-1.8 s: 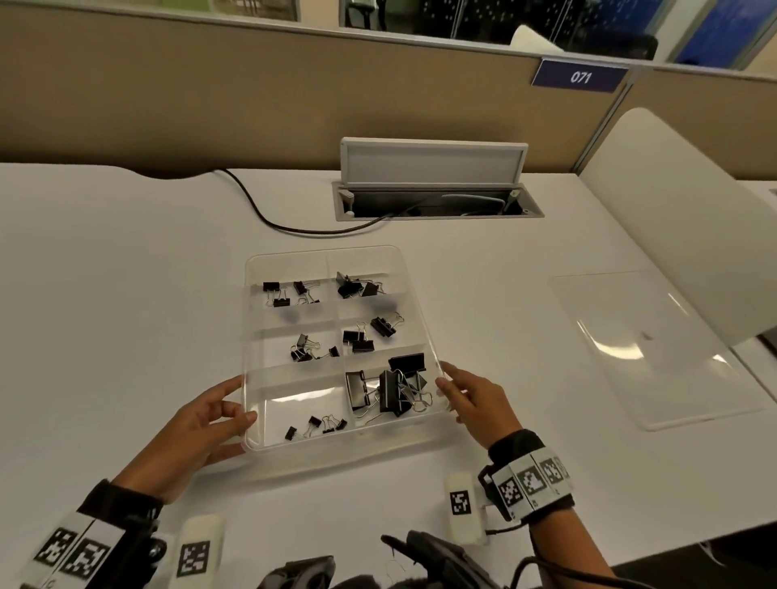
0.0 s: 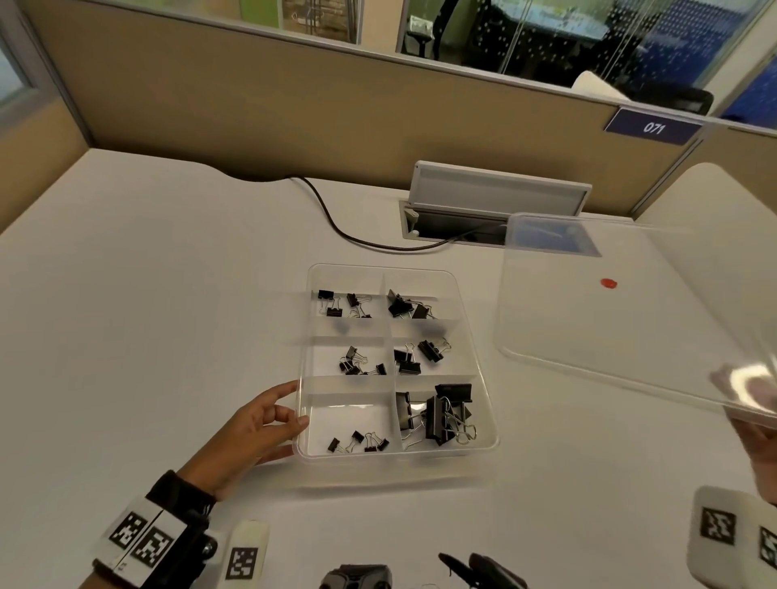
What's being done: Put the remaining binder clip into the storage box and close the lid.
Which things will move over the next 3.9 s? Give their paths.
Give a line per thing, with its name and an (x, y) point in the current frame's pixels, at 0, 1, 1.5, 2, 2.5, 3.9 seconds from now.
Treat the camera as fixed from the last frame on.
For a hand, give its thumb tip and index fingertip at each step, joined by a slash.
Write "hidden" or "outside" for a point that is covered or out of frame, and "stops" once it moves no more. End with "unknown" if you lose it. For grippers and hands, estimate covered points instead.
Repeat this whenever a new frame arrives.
clear plastic lid with red dot: (643, 310) (395, 365) (392, 359) (387, 360) (384, 358) (393, 357)
left hand: (305, 419)/(307, 383) (312, 385)/(303, 351) (315, 375)/(301, 333) (318, 375)/(304, 333) (320, 376)/(306, 337) (324, 413)/(307, 366)
right hand: outside/(772, 400) (489, 412)/(495, 395) (483, 414)/(486, 380) (454, 329)/(458, 314) (375, 329)/(403, 284) (414, 430)/(435, 368)

